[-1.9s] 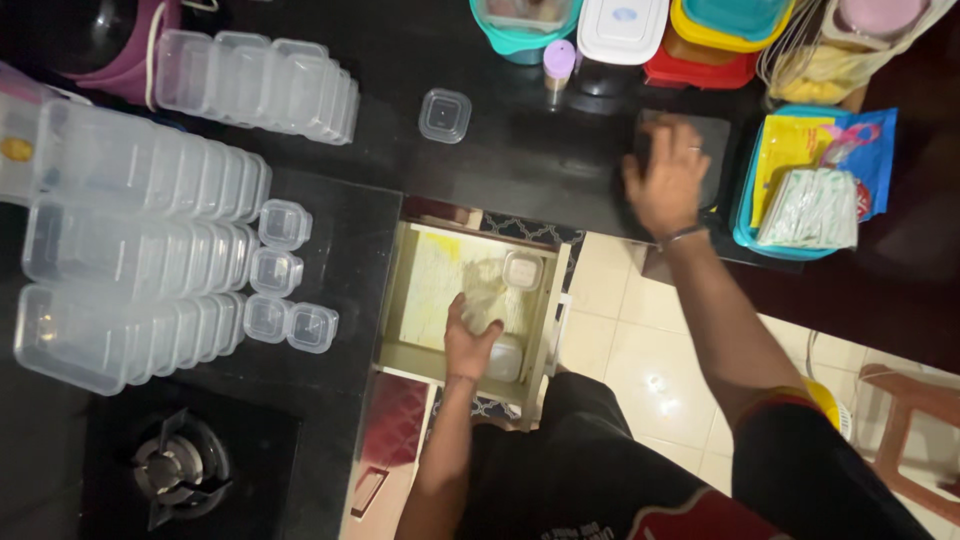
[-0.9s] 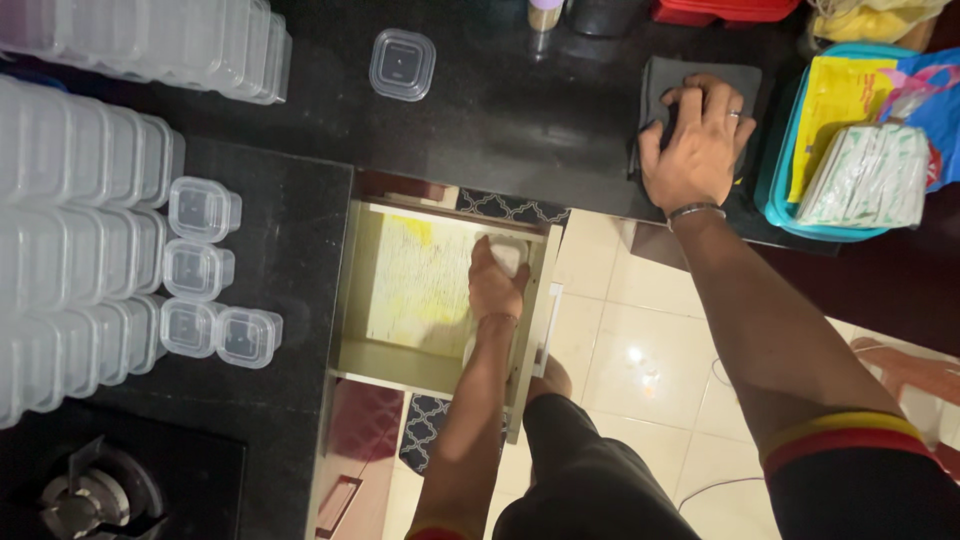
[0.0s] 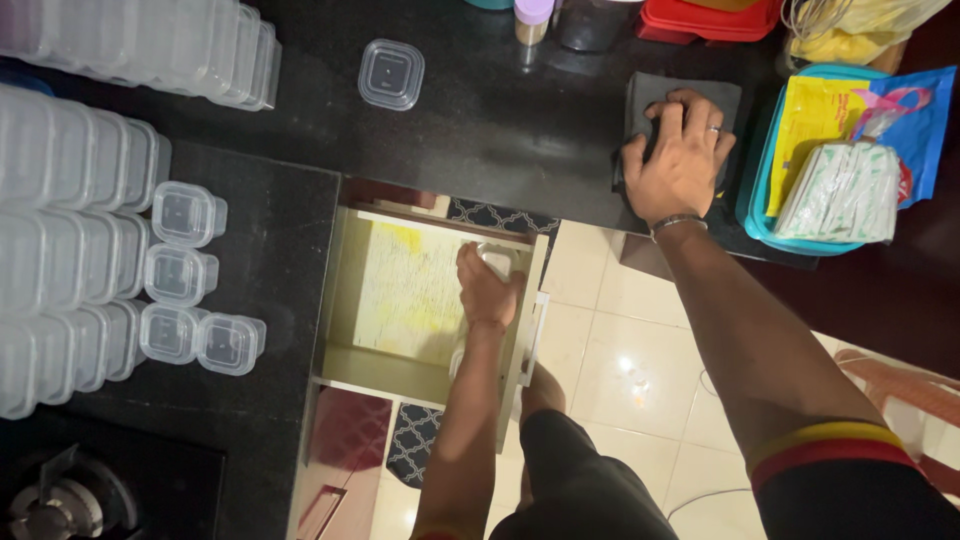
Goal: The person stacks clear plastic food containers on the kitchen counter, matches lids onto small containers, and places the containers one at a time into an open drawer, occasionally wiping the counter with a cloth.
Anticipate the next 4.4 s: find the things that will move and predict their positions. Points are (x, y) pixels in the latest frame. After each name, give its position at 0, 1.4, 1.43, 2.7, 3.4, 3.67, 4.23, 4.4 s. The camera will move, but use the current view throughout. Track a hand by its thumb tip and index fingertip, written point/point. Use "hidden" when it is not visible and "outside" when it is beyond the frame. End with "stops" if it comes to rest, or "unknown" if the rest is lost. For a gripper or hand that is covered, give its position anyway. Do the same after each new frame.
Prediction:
small clear lidded container: (497, 262) (491, 243) (491, 243) (489, 261) stops
small clear lidded container: (390, 73) (390, 73) (390, 73) (390, 73) (396, 66) (402, 62) (411, 222) (430, 291)
left hand: (514, 269)/(471, 242) (485, 248)/(474, 222) (485, 248)/(475, 223) (425, 240)/(429, 222) (415, 85)/(371, 34) (419, 90)/(383, 42) (434, 236)/(411, 187) (450, 309)/(432, 264)
right hand: (637, 143)/(651, 117) (632, 120)/(649, 133) (632, 120)/(647, 133) (642, 155)/(652, 124) (627, 155)/(642, 124) (625, 151)/(639, 119) (647, 159)/(664, 123) (665, 160)/(681, 121)

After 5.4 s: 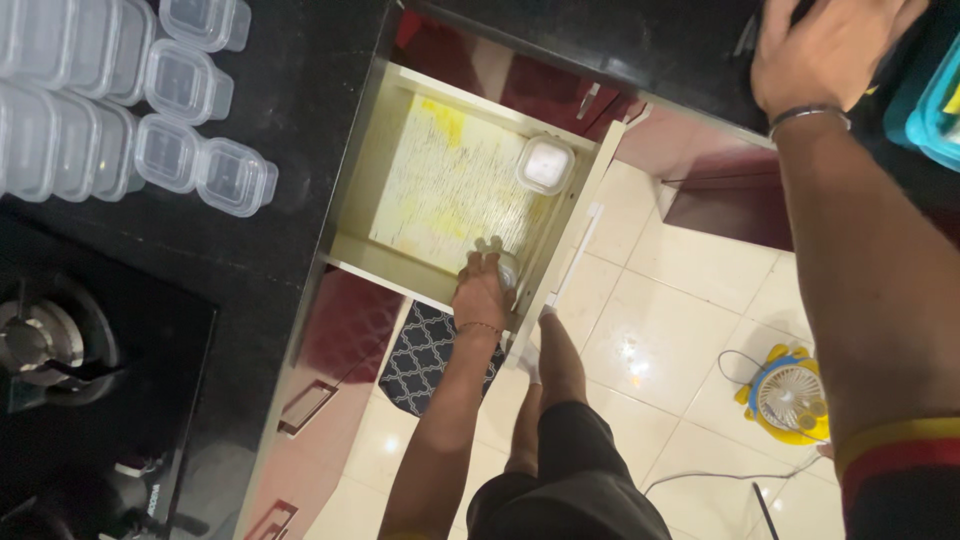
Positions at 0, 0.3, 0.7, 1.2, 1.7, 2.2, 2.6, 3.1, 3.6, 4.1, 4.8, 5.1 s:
small clear lidded container: (498, 273) (498, 273) (501, 281) (499, 284) (501, 280) (500, 285) (501, 289) (501, 290) (502, 288) (482, 299) stops
dark grey cloth: outside outside outside outside outside outside outside outside outside outside outside (856, 5)
kitchen drawer with cream interior: (462, 202) (462, 202) (462, 202) (462, 202) (462, 202) (462, 202) (462, 202) (462, 202) (462, 202) (462, 202) (462, 202) (442, 240)
left hand: (512, 293)/(496, 254) (521, 303)/(505, 259) (512, 303)/(510, 257) (510, 297)/(519, 263) (515, 290)/(514, 262) (508, 267)/(504, 251) (507, 264)/(511, 263) (507, 263)/(512, 264) (509, 255)/(514, 256) (589, 343)/(592, 285) (598, 283)/(574, 191) (574, 295)/(557, 214)
right hand: (789, 9)/outside (779, 38)/outside (788, 41)/outside (793, 18)/outside (787, 35)/outside (788, 33)/outside (786, 30)/outside (781, 34)/outside (779, 37)/outside (739, 21)/outside (771, 11)/outside (768, 26)/outside

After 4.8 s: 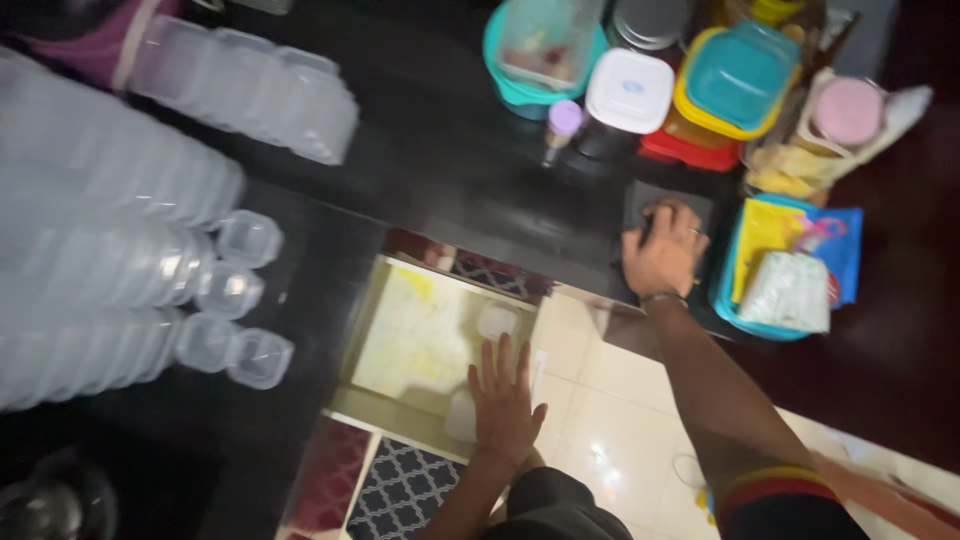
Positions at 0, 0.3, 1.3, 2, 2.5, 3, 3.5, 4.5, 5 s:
dark grey cloth: (666, 222) (673, 230) (593, 277) (525, 239) (478, 187) (450, 142) (450, 155) (436, 196) (590, 297)
kitchen drawer with cream interior: (435, 360) (430, 380) (407, 386) (425, 366) (448, 342) (460, 339) (415, 326) stops
left hand: (548, 401)/(525, 338) (534, 410)/(516, 350) (389, 417)/(382, 350) (400, 297)/(360, 267) (372, 267)/(358, 246) (371, 270)/(359, 244) (376, 267)/(353, 243) (366, 266)/(342, 243) (354, 286)/(331, 253)
right hand: (632, 231)/(647, 211) (630, 240)/(657, 203) (543, 305)/(551, 260) (474, 269)/(476, 222) (431, 214)/(424, 168) (405, 166)/(400, 118) (411, 174)/(401, 129) (400, 220)/(390, 175) (550, 312)/(555, 273)

